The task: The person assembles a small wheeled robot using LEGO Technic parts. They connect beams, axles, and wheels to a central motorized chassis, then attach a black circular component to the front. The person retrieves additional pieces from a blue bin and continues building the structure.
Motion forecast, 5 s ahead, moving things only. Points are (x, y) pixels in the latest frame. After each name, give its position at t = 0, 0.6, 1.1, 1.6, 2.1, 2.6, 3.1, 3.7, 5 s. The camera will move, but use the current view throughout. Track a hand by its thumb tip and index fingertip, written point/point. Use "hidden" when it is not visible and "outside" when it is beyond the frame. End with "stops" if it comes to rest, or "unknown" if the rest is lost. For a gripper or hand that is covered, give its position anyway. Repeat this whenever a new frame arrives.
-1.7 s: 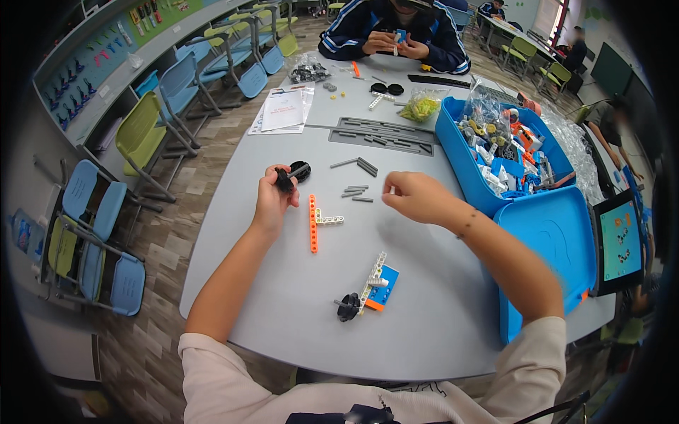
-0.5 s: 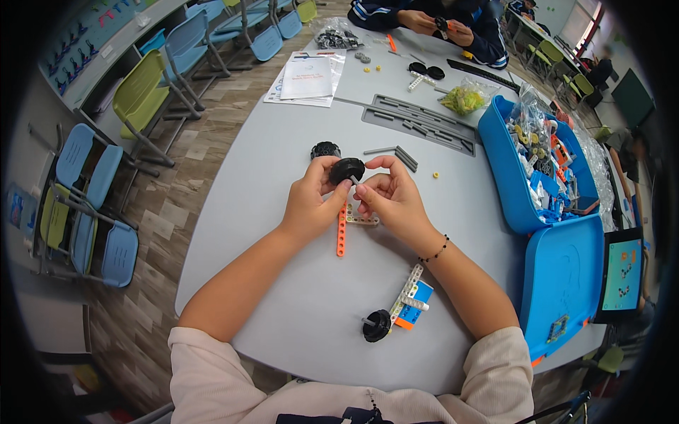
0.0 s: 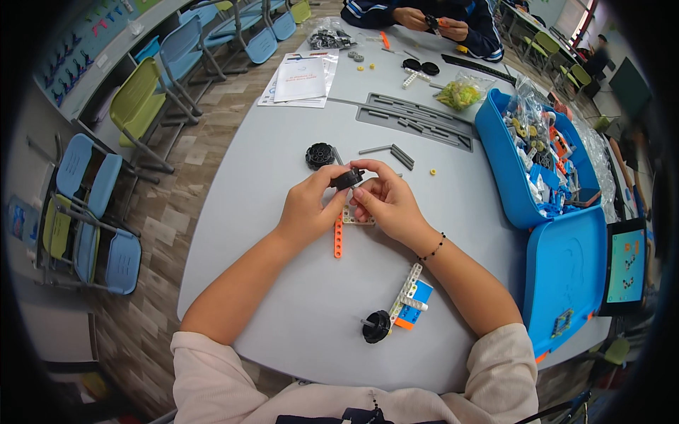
black wheel: (346, 179) (348, 183) (352, 182) (347, 182) (346, 184) (347, 185) (356, 185) (371, 180) (378, 180)
gray axle: (351, 191) (351, 196) hidden hidden hidden hidden hidden hidden (362, 178)
left hand: (344, 191)/(344, 170) (345, 195)/(348, 174) (354, 207)/(351, 174) (356, 215)/(345, 173) (350, 215)/(345, 175) (351, 211)/(347, 176) (359, 212)/(357, 176) (374, 200)/(374, 172) (354, 184)/(364, 169)
right hand: (354, 191)/(352, 167) (353, 194)/(348, 170) (354, 192)/(349, 169) (351, 191)/(343, 170) (349, 194)/(341, 173) (351, 193)/(342, 176) (360, 195)/(353, 177) (375, 186)/(369, 171) (393, 189)/(376, 160)

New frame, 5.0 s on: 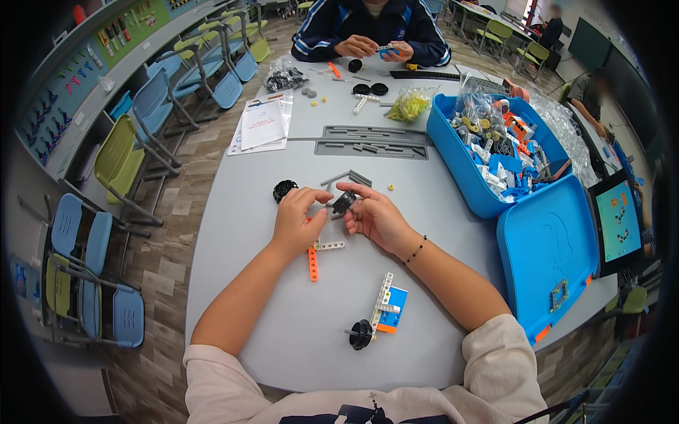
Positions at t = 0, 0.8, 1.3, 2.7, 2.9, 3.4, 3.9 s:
black wheel: (343, 205) (360, 230) (359, 240) (363, 241) (365, 245) (367, 250) (376, 268)
gray axle: (328, 206) (361, 230) (359, 238) hidden hidden (377, 243) (365, 259)
orange and white T-shaped beam assembly: (315, 248) (315, 248) hidden (320, 223) (321, 228) (326, 246) (326, 246)
left hand: (321, 213)/(328, 198) (326, 225)/(329, 212) (350, 249)/(348, 232) (363, 255)/(364, 237) (361, 256)/(364, 238) (363, 264)/(364, 247) (366, 283)/(369, 265)
right hand: (357, 211)/(338, 188) (355, 243)/(353, 216) (356, 254)/(357, 228) (363, 232)/(362, 233) (365, 230)/(361, 234) (390, 257)/(388, 248) (387, 299)/(391, 272)

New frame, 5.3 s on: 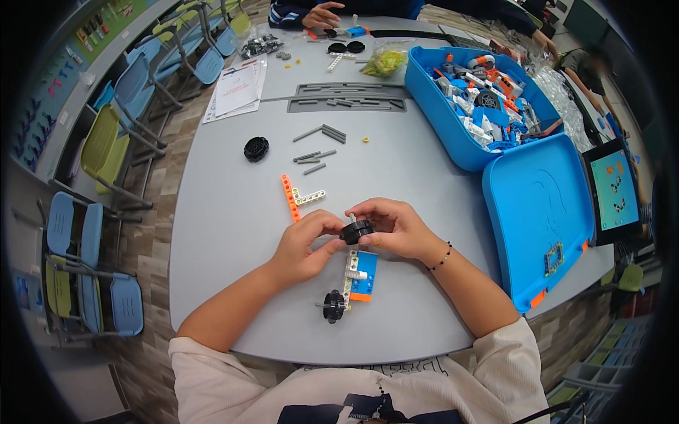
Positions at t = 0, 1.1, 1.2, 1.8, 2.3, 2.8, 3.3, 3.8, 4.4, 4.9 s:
black wheel: (356, 231) (344, 241) (345, 241) (349, 236) (347, 232) (345, 230) (343, 235) (343, 245) (337, 247) (336, 247)
gray axle: (352, 217) hidden hidden (339, 235) (335, 232) (332, 229) (332, 236) (332, 245) stops
blue motor chassis with white beam and wheel: (359, 276) (360, 282) (360, 281) (360, 276) (359, 273) (359, 270) (361, 275) (358, 285) stops
left hand: (341, 243)/(343, 230) (338, 259)/(331, 250) (340, 260)/(333, 249) (341, 255)/(338, 243) (342, 256)/(336, 232) (324, 234)/(339, 207) (327, 234)/(344, 207) (323, 240)/(354, 243) (317, 240)/(352, 249) (317, 241)/(352, 246)
right hand: (360, 243)/(349, 214) (367, 284)/(370, 249) (367, 289)/(371, 250) (363, 300)/(371, 264) (363, 295)/(368, 260) (363, 295)/(369, 259) (365, 299)/(373, 262) (361, 312)/(372, 275) (358, 317)/(370, 279) (356, 318)/(371, 278)

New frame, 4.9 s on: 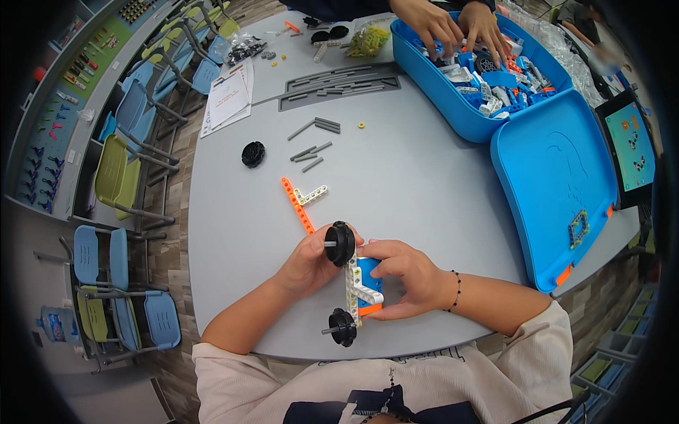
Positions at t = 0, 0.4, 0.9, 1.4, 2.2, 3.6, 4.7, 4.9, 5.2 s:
black wheel: (339, 244) (340, 243) (337, 231) (326, 216) (330, 226) (302, 226) (281, 244) (271, 241) (260, 238)
gray axle: (330, 244) (330, 243) (328, 233) (326, 231) (322, 228) hidden hidden hidden hidden
blue motor chassis with white beam and wheel: (363, 285) (363, 284) (360, 272) (352, 248) (354, 255) (332, 255) (309, 269) (298, 269) (292, 263)
left hand: (316, 241)/(358, 240) (318, 240)/(356, 237) (321, 225)/(352, 221) (309, 215)/(336, 200) (312, 218)/(335, 210) (278, 210)/(310, 211) (261, 214)/(280, 231) (252, 211)/(272, 227) (245, 215)/(266, 229)
right hand: (369, 313)/(376, 273) (369, 311)/(375, 272) (368, 295)/(370, 258) (381, 160)/(379, 135) (364, 130)/(362, 125) (323, 225)/(320, 217) (305, 242)/(307, 233) (295, 245)/(297, 237) (292, 245)/(291, 239)

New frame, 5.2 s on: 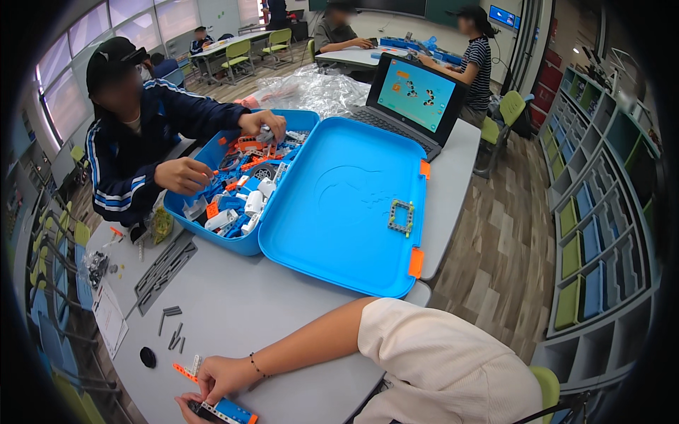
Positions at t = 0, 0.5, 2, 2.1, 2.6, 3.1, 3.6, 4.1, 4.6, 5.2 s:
black wheel: (201, 410) hidden hidden hidden hidden hidden hidden (211, 408) (202, 386) (203, 378)
blue motor chassis with white beam and wheel: (230, 413) (226, 407) (227, 405) (228, 405) (226, 405) (227, 405) (233, 408) (237, 406) (234, 388) (236, 383)
left hand: (178, 400)/(198, 402) (179, 403)/(197, 406) (182, 405)/(197, 407) (180, 406)/(195, 407) (177, 406)/(196, 408) (175, 408)/(195, 405) (178, 407)/(201, 406) (178, 398)/(196, 397) (201, 392)/(191, 391) (205, 386)/(200, 383)
right hand: (213, 403)/(210, 399) (210, 403)/(207, 400) (207, 414)/(207, 406) (207, 413)/(206, 405) (206, 411)/(201, 405) (206, 412)/(201, 405) (210, 405)/(203, 395) (211, 399)/(206, 391) (208, 376)/(205, 369) (212, 367)/(207, 360)

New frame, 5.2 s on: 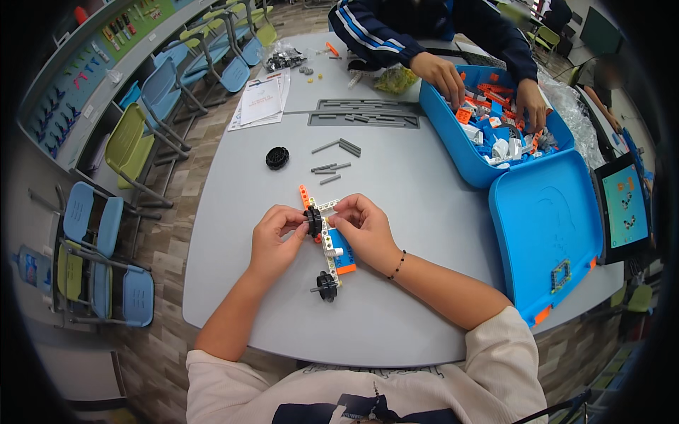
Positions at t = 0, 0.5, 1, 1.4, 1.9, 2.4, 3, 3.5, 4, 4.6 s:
blue motor chassis with white beam and wheel: (336, 251) (335, 255) (329, 259) (329, 262) (330, 261) (329, 256) (335, 255) (333, 256) (330, 254) (326, 262)
left hand: (305, 227)/(304, 220) (306, 230)/(304, 226) (298, 231)/(295, 228) (301, 232)/(296, 231) (301, 232)/(297, 231) (297, 229)/(294, 226) (299, 231)/(298, 226) (297, 230)/(295, 227) (283, 226)/(282, 219) (257, 211)/(259, 211)
right hand: (334, 221)/(336, 211) (333, 230)/(332, 214) (326, 224)/(325, 214) (325, 226)/(323, 216) (324, 226)/(320, 215) (318, 222)/(316, 218) (323, 223)/(318, 220) (320, 225)/(316, 221) (322, 224)/(318, 221) (325, 227)/(324, 225)

